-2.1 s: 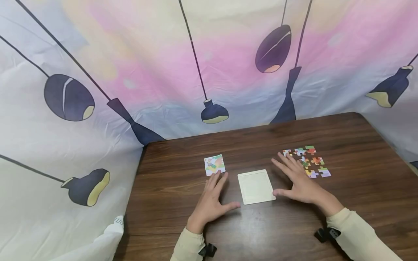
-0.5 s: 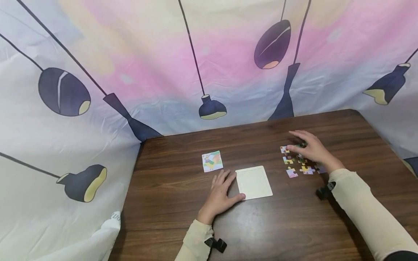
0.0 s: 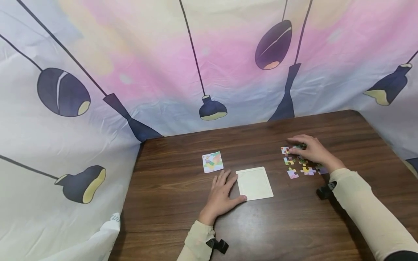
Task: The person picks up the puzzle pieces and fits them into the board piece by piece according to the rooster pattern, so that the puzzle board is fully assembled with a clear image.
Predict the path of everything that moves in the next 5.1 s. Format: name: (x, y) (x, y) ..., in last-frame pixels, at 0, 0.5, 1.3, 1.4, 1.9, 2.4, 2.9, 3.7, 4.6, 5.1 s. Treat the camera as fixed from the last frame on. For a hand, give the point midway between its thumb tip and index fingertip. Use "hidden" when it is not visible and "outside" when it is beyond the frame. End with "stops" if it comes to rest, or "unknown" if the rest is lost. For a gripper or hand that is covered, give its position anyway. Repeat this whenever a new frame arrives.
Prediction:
lilac corner puzzle piece with sun: (285, 151) (285, 151) (285, 150) (285, 150) (285, 149) (285, 149) (285, 149) (284, 149) (272, 158) (261, 166)
right hand: (285, 145) (285, 148) (284, 150) (284, 150) (284, 150) (283, 149) (283, 149) (282, 148) (270, 158) (259, 167)

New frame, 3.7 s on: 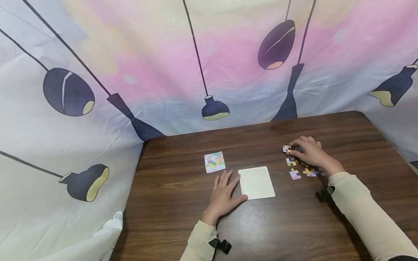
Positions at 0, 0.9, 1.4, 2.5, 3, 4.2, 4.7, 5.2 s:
lilac corner puzzle piece with sun: (287, 149) (274, 158) (263, 166) (255, 175) (253, 175) (246, 176) stops
right hand: (285, 149) (272, 159) (261, 167) (251, 176) (250, 176) (244, 171) (262, 162) (285, 152)

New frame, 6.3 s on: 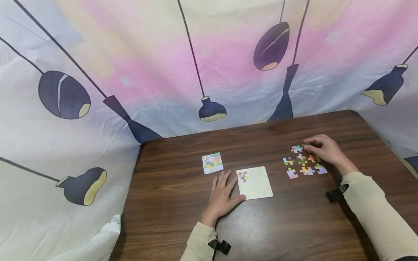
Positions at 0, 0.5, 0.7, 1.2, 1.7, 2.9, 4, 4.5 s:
blue and green edge puzzle piece: (297, 149) (297, 149) (297, 149) (296, 149) (295, 148) (278, 155) (252, 172) (251, 174)
right hand: (300, 144) (298, 147) (298, 148) (297, 149) (296, 148) (279, 156) (252, 171) (251, 174)

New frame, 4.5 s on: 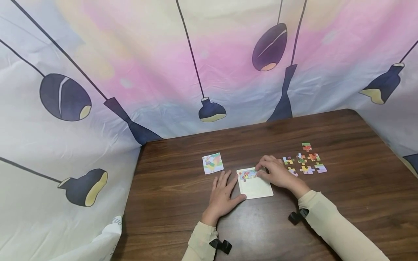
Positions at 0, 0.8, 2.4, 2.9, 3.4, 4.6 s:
red and green corner puzzle piece: (307, 147) (307, 147) (307, 146) (296, 149) (273, 160) (260, 172)
right hand: (251, 173) (252, 168) (306, 146) (294, 148) (271, 160) (258, 173)

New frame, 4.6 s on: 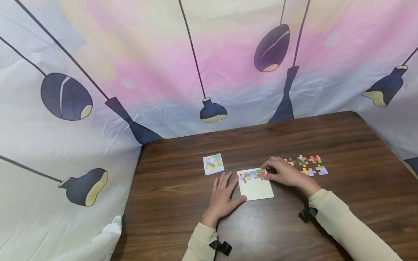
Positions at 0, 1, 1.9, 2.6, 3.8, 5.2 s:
lilac, yellow and green edge puzzle piece: (289, 162) (289, 162) (289, 162) (289, 163) (272, 166) (247, 185)
right hand: (258, 174) (255, 176) (290, 159) (289, 162) (272, 166) (246, 183)

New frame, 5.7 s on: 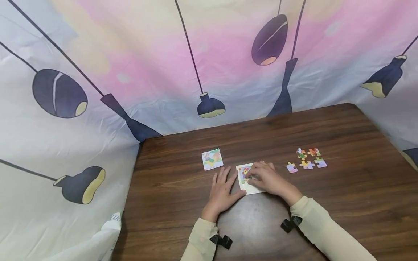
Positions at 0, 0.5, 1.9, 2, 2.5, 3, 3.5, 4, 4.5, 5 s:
multicolored center puzzle piece: (302, 154) (302, 154) (302, 154) (302, 153) (301, 152) (301, 151) (289, 154) (264, 173) (255, 179) (253, 179)
right hand: (241, 181) (239, 181) (301, 152) (299, 153) (299, 152) (299, 153) (288, 156) (262, 172) (252, 178) (250, 179)

